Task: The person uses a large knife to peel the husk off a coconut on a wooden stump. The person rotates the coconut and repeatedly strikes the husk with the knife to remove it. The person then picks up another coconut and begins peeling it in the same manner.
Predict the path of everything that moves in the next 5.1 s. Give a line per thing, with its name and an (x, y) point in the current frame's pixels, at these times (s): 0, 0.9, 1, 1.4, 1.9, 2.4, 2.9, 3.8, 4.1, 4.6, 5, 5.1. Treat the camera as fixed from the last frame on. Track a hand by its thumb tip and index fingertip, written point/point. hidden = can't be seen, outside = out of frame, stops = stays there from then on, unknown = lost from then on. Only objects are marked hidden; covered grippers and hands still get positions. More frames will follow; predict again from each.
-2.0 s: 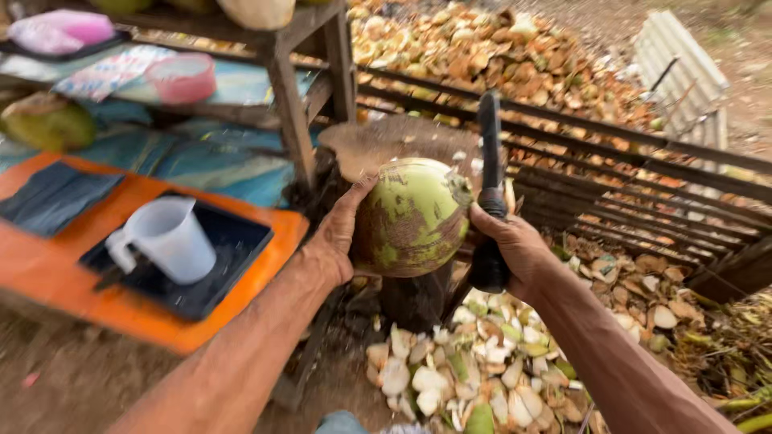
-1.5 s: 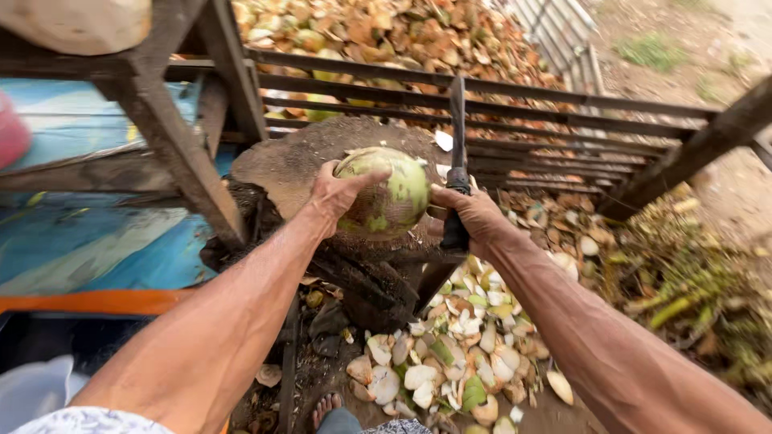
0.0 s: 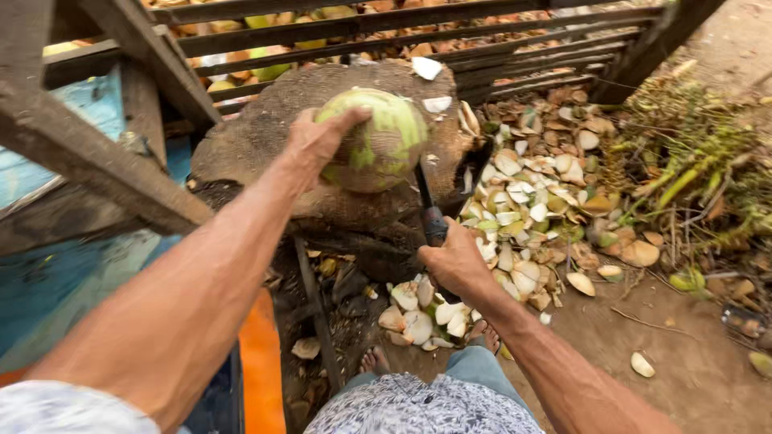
green coconut: (370, 140) (384, 175) (384, 170) (373, 141) (363, 127) (378, 135) (371, 123) (378, 146) (379, 148) (357, 148) (363, 148) (362, 144)
large black-handled knife: (428, 211) (445, 222) (443, 217) (448, 220) (437, 205) (463, 163) (513, 65) outside (464, 213) (437, 183) (530, 8) (440, 178)
left hand: (365, 121)/(325, 122) (389, 123)/(380, 151) (394, 122)/(380, 148) (405, 126)/(386, 97) (394, 95)/(380, 87) (380, 87)/(333, 82) (326, 79)/(340, 92) (347, 99)/(333, 92) (358, 110)/(334, 92) (363, 138)/(308, 106) (365, 130)/(316, 97) (364, 130)/(317, 96)
right hand: (421, 265)/(427, 255) (446, 264)/(447, 251) (441, 257)/(444, 244) (451, 279)/(459, 258) (436, 254)/(441, 239) (462, 232)/(465, 216) (482, 110)/(491, 94) (476, 99)/(488, 78) (461, 259)/(459, 248) (442, 242)/(447, 232) (448, 135)/(441, 107) (441, 220)/(423, 199)

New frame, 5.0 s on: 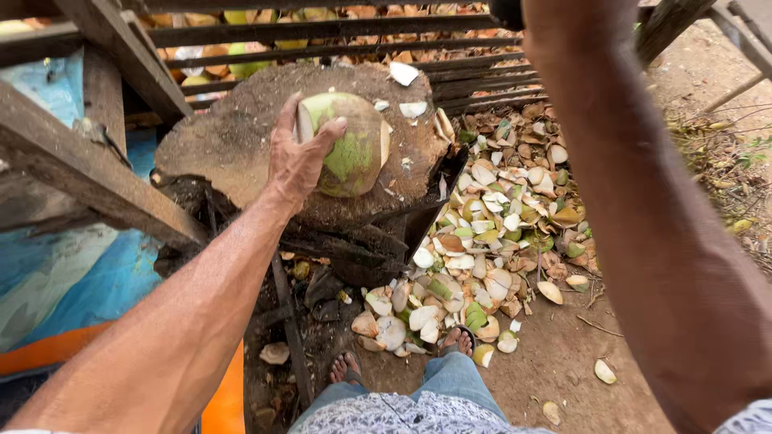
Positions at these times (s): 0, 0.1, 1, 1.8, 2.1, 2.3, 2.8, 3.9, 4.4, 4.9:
green coconut: (341, 145) (340, 140) (338, 152) (342, 137) (333, 142) (335, 150) (346, 144) (332, 150) stops
large black-handled knife: (507, 12) (417, 178) (421, 200) (481, 36) (433, 190) (423, 195) (470, 59) (402, 182) (410, 193) (394, 171)
left hand: (343, 126)/(295, 90) (342, 126)/(296, 90) (343, 140)/(295, 98) (351, 132)/(300, 96) (339, 140)/(292, 99) (336, 135)/(287, 115) (352, 131)/(304, 99) (333, 129)/(288, 104) (333, 144)/(293, 105) (336, 148)/(285, 108)
right hand: (424, 133)/(419, 106) (417, 219)/(400, 198) (432, 251)/(439, 252) (433, 170)/(442, 158) (442, 246)/(450, 241) (425, 244)/(433, 232) outside/(455, 24) (413, 216)/(409, 196) (414, 247)/(421, 235) (401, 203)/(393, 183)

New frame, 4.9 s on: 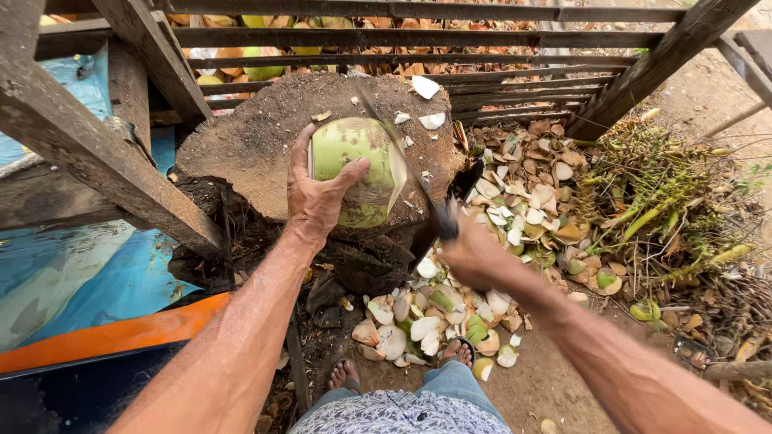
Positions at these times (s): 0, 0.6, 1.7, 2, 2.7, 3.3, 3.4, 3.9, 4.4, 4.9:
green coconut: (356, 171) (351, 172) (363, 168) (386, 163) (392, 168) (392, 165) (392, 169) (389, 166) (402, 150) (386, 170)
large black-handled knife: (422, 193) (450, 226) (433, 198) (459, 189) (455, 226) (463, 222) (455, 226) (470, 226) (442, 225) (459, 208)
left hand: (365, 166)/(314, 124) (350, 174)/(303, 127) (320, 146)/(327, 159) (339, 141)/(347, 153) (351, 134)/(360, 147) (402, 136)/(358, 138) (404, 136)/(359, 138) (400, 136)/(359, 139) (413, 127)/(365, 117) (401, 152)/(353, 122)
right hand: (429, 225)/(420, 204) (458, 280)/(461, 267) (431, 259)/(434, 247) (450, 252)/(448, 238) (450, 257)/(437, 228) (459, 282)/(464, 273) (457, 289)/(462, 278) (484, 279)/(486, 274) (428, 287)/(434, 284) (453, 276)/(455, 257)

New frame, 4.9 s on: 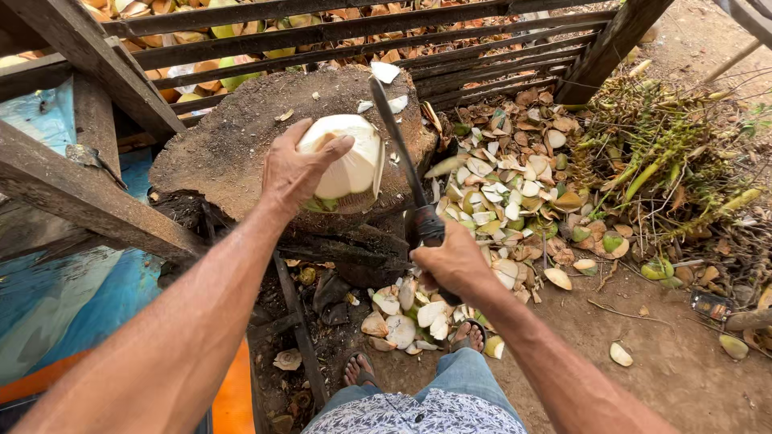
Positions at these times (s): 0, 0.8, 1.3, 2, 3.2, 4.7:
large black-handled knife: (416, 190) (394, 179) (399, 191) (410, 183) (416, 196) (417, 211)
left hand: (346, 142)/(302, 119) (352, 129)/(308, 127) (349, 132)/(308, 122) (344, 158)/(318, 117) (340, 162)/(308, 121) (358, 145)/(306, 111)
right hand: (419, 259)/(420, 240) (410, 245)/(405, 234) (409, 255)/(414, 240) (407, 236)/(418, 231) (414, 252)/(424, 245) (414, 245)/(418, 235)

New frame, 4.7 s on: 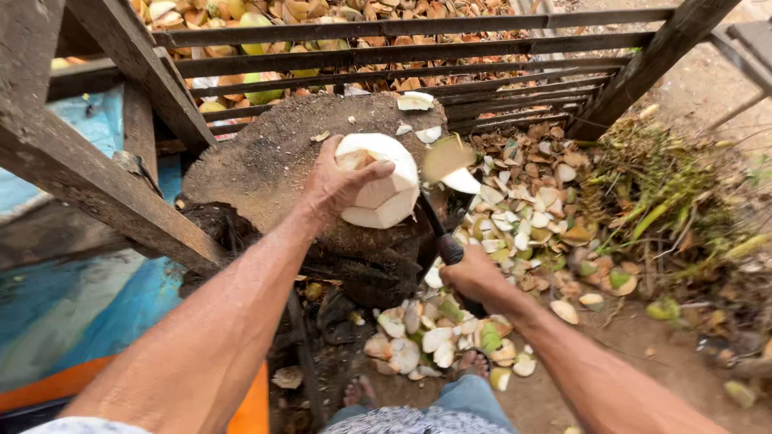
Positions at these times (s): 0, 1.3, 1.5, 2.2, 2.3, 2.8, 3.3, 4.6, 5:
large black-handled knife: (439, 231) (435, 213) (431, 214) (453, 174) (466, 159) (432, 203) (421, 215) (436, 214) (429, 210)
left hand: (391, 165)/(337, 129) (401, 166)/(343, 156) (404, 164)/(341, 154) (401, 159)/(327, 147) (399, 159)/(338, 151) (398, 161)/(342, 151) (399, 155)/(339, 146) (390, 171)/(346, 141) (388, 168)/(344, 141)
right hand: (435, 265)/(438, 256) (437, 276)/(434, 264) (429, 271)/(433, 264) (449, 248)/(452, 240) (450, 229)/(454, 221) (432, 256)/(427, 252) (417, 253)/(417, 254) (439, 294)/(439, 280) (433, 274)/(430, 264)

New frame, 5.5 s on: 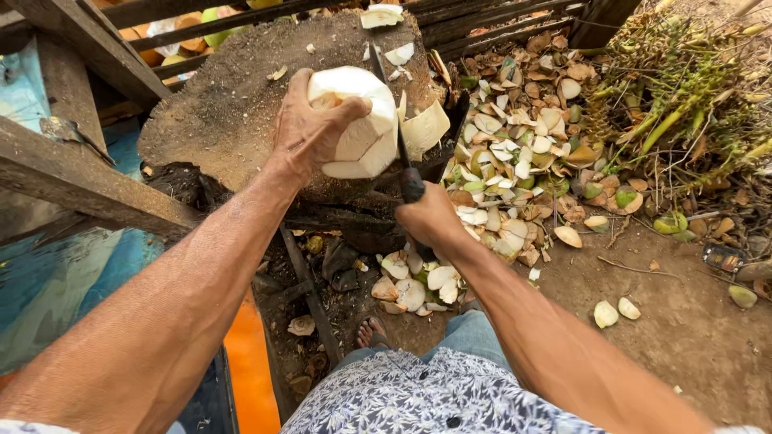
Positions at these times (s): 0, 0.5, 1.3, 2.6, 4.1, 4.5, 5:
green coconut: (351, 122) (323, 112) (354, 119) (348, 120) (361, 118) stops
large black-handled knife: (402, 151) (436, 130) (411, 129) (409, 141) (420, 158) (428, 165) (453, 180)
left hand: (365, 110)/(318, 81) (295, 78)/(294, 86) (371, 82)/(311, 74) (364, 90)/(307, 84) (370, 84)/(330, 85) (371, 85)/(330, 83) (368, 70)/(325, 82)
right hand: (407, 221)/(411, 216) (450, 189)/(452, 178) (421, 201)/(422, 197) (425, 211)/(427, 193) (429, 224)/(431, 219) (442, 243)/(442, 234) (466, 232)/(464, 217)

